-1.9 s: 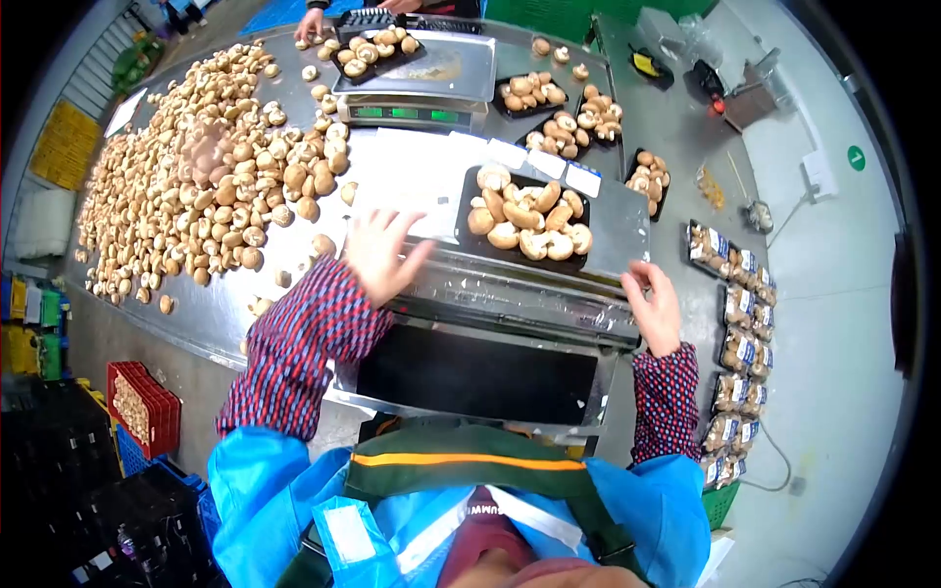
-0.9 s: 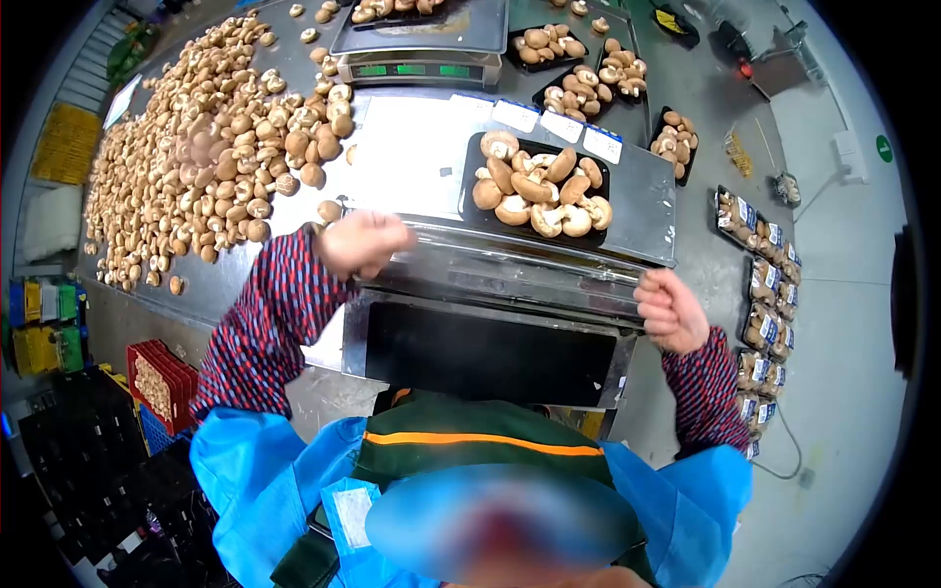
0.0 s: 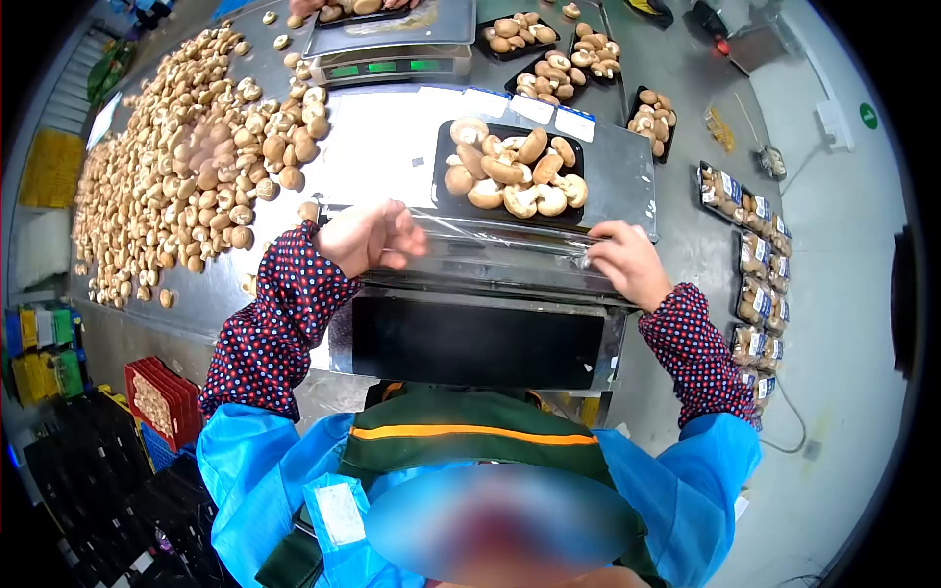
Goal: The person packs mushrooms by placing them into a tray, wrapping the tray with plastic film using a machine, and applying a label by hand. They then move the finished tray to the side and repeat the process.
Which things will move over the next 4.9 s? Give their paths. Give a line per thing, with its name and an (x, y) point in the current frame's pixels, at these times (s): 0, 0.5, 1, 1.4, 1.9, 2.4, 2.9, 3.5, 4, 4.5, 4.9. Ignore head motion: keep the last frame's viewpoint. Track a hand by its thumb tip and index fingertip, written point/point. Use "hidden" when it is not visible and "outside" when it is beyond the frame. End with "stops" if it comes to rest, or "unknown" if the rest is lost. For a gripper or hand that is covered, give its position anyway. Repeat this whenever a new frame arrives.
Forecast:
black tray of mushrooms: (513, 171) (513, 171) (513, 171) (513, 171) (513, 171) (513, 171) (513, 171) (512, 163) (493, 344) (467, 349) (455, 404)
clear plastic wrapping film: (507, 240) (516, 246) (531, 240) (515, 241) (525, 245) (519, 235) (527, 203) (515, 180) (507, 305) (462, 333) (528, 262)
left hand: (402, 204)/(395, 231) (447, 251)/(456, 225) (473, 242)/(479, 229) (482, 195)/(483, 180) (475, 238)/(484, 228) (444, 251)/(444, 223) (340, 162)/(364, 150) (458, 133)/(465, 116) (422, 280)/(449, 267) (372, 311)/(385, 316) (419, 401)/(435, 397)
right hand: (602, 256)/(597, 250) (589, 261)/(585, 254) (591, 253)/(586, 242) (592, 251)/(594, 244) (580, 257)/(581, 246) (596, 239)/(593, 238) (753, 232)/(746, 226) (586, 150)/(581, 162) (647, 291)/(603, 279) (561, 354)/(552, 352) (496, 382)/(488, 373)

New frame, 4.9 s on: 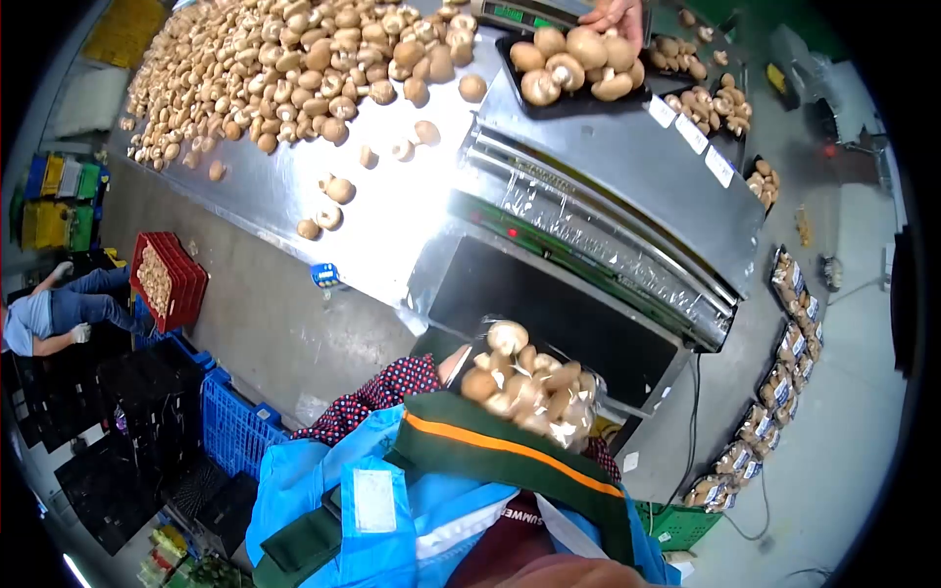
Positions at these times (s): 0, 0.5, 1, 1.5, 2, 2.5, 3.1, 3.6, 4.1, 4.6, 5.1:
black tray of mushrooms: (529, 385) (574, 324) (538, 208) (515, 201) (572, 273) (686, 353) (768, 323) (775, 326) stops
black tray of mushrooms: (576, 66) (576, 66) (576, 66) (576, 66) (576, 66) (576, 66) (613, 95) (688, 190) (668, 178) stops
blue and white label: (719, 166) (719, 166) (722, 161) (767, 193) (591, 280) (703, 386) (779, 324) stops
clear plastic wrapping film: (595, 250) (595, 250) (595, 250) (595, 250) (595, 250) (595, 250) (595, 250) (595, 250) (615, 248) (724, 165) (654, 181)
left hand: (492, 369)/(507, 370) (554, 253)/(611, 306) (515, 191)/(557, 175) (494, 213)/(542, 114) (507, 230)/(594, 242) (700, 362)/(706, 334) (622, 107)/(628, 72) (702, 220)/(719, 171) (559, 198)/(534, 188) (657, 3)/(682, 38) (650, 110)/(635, 144)
right hand: (573, 375)/(564, 364) (693, 293)/(684, 249) (735, 130)/(724, 157) (801, 221)/(804, 213) (669, 254)/(754, 216) (712, 362)/(693, 327) (784, 332)/(778, 323) (777, 280)/(777, 267) (693, 288)/(699, 299) (848, 245)/(852, 240) (727, 183)/(706, 186)

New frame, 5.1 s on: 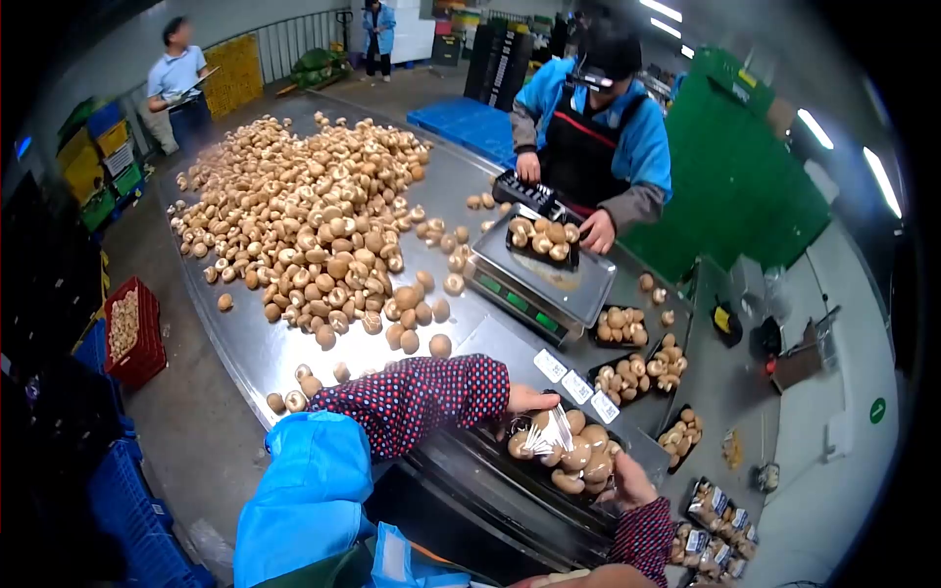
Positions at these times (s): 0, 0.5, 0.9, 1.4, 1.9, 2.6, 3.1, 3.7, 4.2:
black tray of mushrooms: (565, 448) (477, 586) (463, 554) outside (420, 513) (287, 452) (421, 515) outside outside
black tray of mushrooms: (543, 240) (543, 240) (543, 240) (543, 240) (543, 240) (543, 240) (543, 240) (543, 240) (516, 335)
blue and white label: (604, 407) (604, 407) (604, 407) (604, 407) (602, 409) (650, 398) (439, 499) (530, 585) (662, 585)
clear plastic wrapping film: (556, 448) (468, 584) (459, 550) (506, 502) stops
left hand: (559, 397)/(547, 420) (460, 527)/(443, 543) (411, 488)/(407, 496) (375, 584)/(407, 584) (398, 489)/(447, 514) (307, 452)/(336, 414) (383, 482)/(456, 492) outside/(543, 571) (540, 351)/(549, 322)
right hand: (618, 448)/(603, 451) (569, 573)/(540, 567) (534, 587)/outside outside (596, 409)/(591, 396) (663, 416)/(669, 404) (460, 527)/(496, 495) outside/(542, 570) outside

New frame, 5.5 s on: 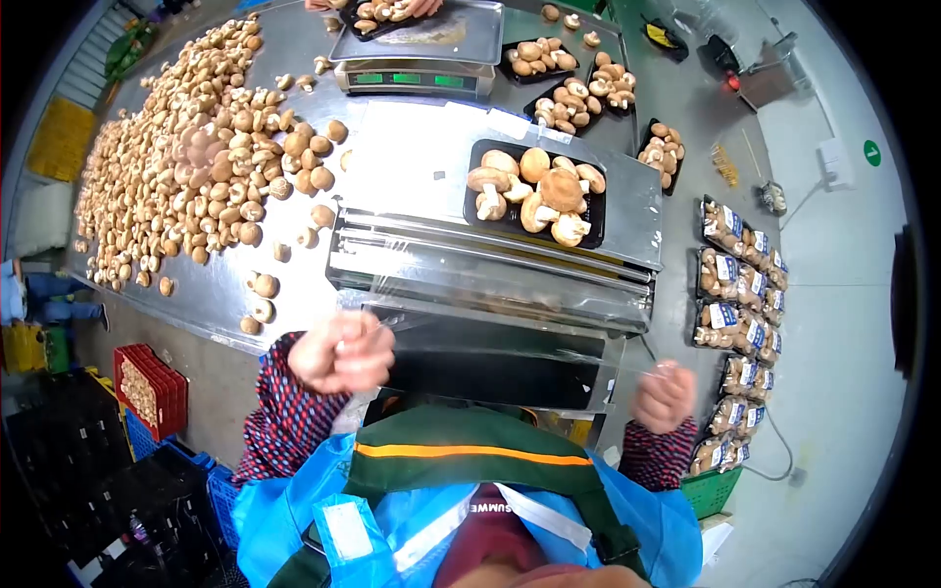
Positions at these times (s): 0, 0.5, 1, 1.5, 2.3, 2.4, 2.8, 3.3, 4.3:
black tray of mushrooms: (535, 193) (534, 199) (512, 373) (479, 393) (410, 349) (377, 321) (347, 282) (418, 327) (704, 374)
black tray of mushrooms: (385, 15) (385, 15) (385, 15) (385, 15) (385, 15) (385, 15) (385, 15) (399, 45) (429, 112)
blue and white label: (553, 138) (553, 138) (553, 138) (553, 138) (553, 138) (553, 138) (506, 123) (429, 319) (708, 373)
clear plastic wrapping film: (507, 323) (531, 205) (513, 351) (477, 381) (527, 287) stops
left hand: (351, 326)/(338, 348) (493, 136)/(503, 142) (445, 325)/(456, 334) (362, 339)/(374, 352) (333, 314)/(409, 335) (317, 301)/(389, 314) (295, 272)/(360, 267) (360, 314)/(445, 302) (452, 128)/(425, 87)
right hand: (681, 372)/(679, 393) (584, 157)/(571, 155) (605, 364)/(597, 330) (595, 393)/(584, 410) (534, 134)/(526, 128) (523, 102)/(536, 117) (522, 111)/(519, 103) (454, 285)/(493, 213) (714, 386)/(715, 395)

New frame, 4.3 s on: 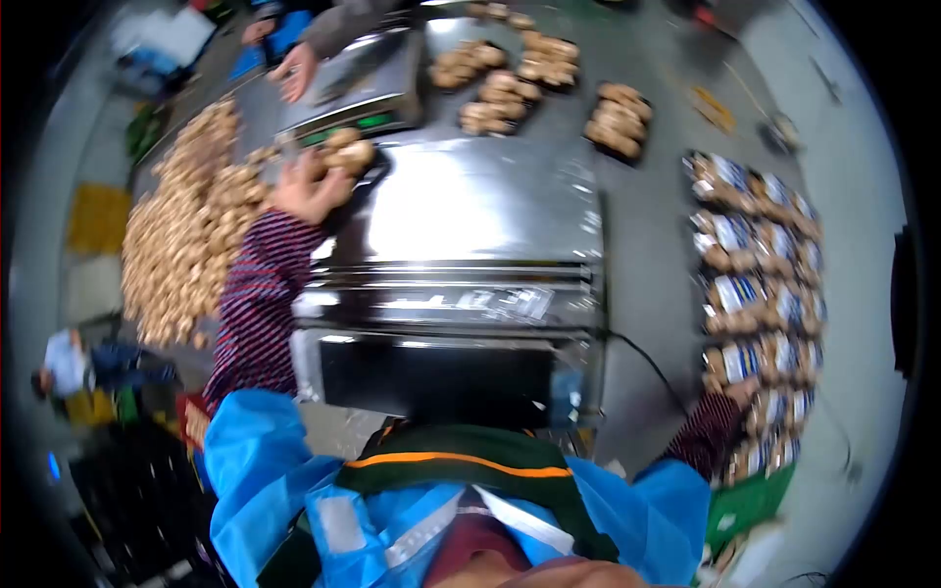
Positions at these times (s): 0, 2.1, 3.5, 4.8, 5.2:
black tray of mushrooms: (344, 162) (424, 205) (440, 445) (273, 319) (322, 364)
blue and white label: hidden hidden hidden (165, 314) (276, 395)
clear plastic wrapping film: (478, 304) (451, 167) (448, 298) stops
left hand: (335, 179)/(308, 151) (351, 149)/(370, 146) (358, 424)/(368, 429) (226, 327)/(258, 299) (261, 364)/(293, 340)
right hand: (746, 375)/(752, 385) (467, 134)/(459, 138) (497, 431)/(492, 440) (235, 273)/(224, 266) (299, 365)/(275, 331)

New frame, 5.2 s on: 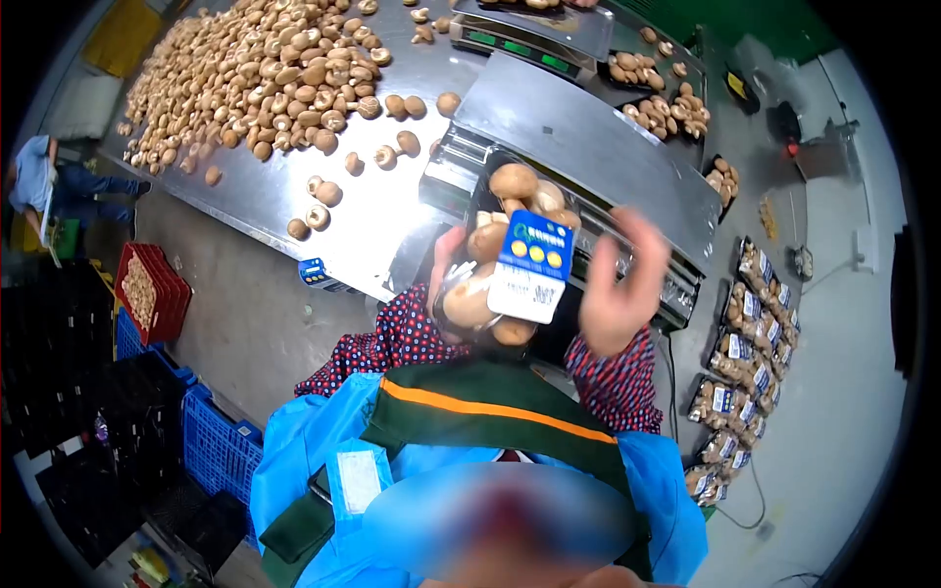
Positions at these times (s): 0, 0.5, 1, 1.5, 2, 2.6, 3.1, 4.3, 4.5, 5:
black tray of mushrooms: (510, 253) (706, 370) (678, 446) hidden hidden hidden hidden (731, 426) stops
black tray of mushrooms: (651, 115) (651, 115) (651, 115) (651, 115) (647, 122) (653, 109) (620, 171) (625, 182) (625, 177) (584, 317)
blue and white label: (531, 266) (683, 383) (672, 446) hidden hidden hidden hidden (764, 385) stops
clear plastic wrapping film: (580, 248) (580, 248) (580, 248) (580, 248) (580, 248) (580, 248) (580, 248) (621, 176) (617, 192) (579, 304)
left hand: (457, 219)/(525, 213) (711, 370)/(712, 354) (694, 359)/(700, 350) (585, 167)/(580, 130) (623, 92)/(623, 85) (631, 94)/(634, 92) (591, 112)/(594, 109) (616, 113)/(619, 120) (616, 109)/(617, 124) (561, 240)/(550, 268)
right hand: (578, 246)/(619, 203) (708, 386)/(700, 358) (673, 456)/(677, 458) (745, 208)/(740, 200) (678, 138)/(676, 138) (686, 116)/(685, 116) (680, 213)/(680, 218) (668, 153)/(656, 154) (689, 165)/(675, 165) (664, 340)/(659, 314)

